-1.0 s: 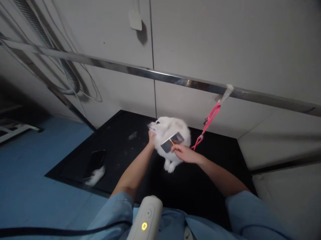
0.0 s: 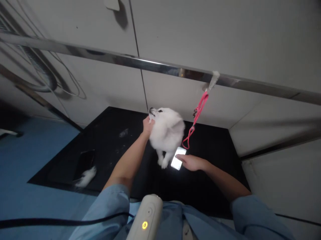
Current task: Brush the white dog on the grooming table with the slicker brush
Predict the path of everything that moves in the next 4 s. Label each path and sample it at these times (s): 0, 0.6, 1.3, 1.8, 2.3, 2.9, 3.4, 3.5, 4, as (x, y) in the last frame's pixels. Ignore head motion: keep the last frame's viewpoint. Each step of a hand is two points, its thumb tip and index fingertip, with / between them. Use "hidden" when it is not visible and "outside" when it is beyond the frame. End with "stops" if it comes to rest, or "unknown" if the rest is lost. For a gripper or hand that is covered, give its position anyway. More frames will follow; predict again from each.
slicker brush with orange handle: (179, 159) (166, 129) (160, 133) (162, 135) (160, 126) (157, 145) (158, 126) (158, 146) (156, 151)
fluffy white dog: (167, 131) (159, 133) (160, 123) (163, 121) (160, 124) (162, 125) stops
left hand: (154, 119)/(155, 119) (150, 126)/(146, 123) (158, 119)/(154, 114) (152, 114)/(152, 117) (151, 117)/(150, 120) (152, 120)/(151, 122) stops
right hand: (179, 156)/(171, 148) (171, 141)/(167, 134) (161, 138)/(158, 129) (166, 140)/(161, 133) (163, 144)/(160, 132) (156, 149)/(153, 147) (156, 147)/(152, 143) (156, 152)/(152, 149) (157, 153)/(154, 151)

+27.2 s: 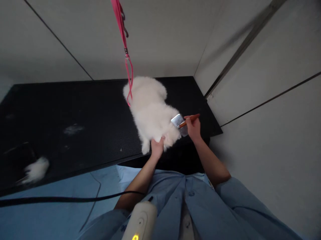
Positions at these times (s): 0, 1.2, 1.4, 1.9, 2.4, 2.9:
slicker brush with orange handle: (180, 125) (191, 134) (171, 152) (174, 133) (173, 131) (184, 132)
fluffy white dog: (151, 113) (152, 108) (152, 107) stops
left hand: (164, 135)/(162, 133) (176, 130)/(180, 125) (178, 122)/(177, 121) (179, 121)/(175, 121) (181, 120)/(175, 122) (176, 119)/(174, 119)
right hand: (184, 121)/(184, 122) (196, 137)/(195, 139) (179, 151)/(174, 157) (170, 148)/(167, 139) (176, 145)/(170, 135) (184, 141)/(178, 134)

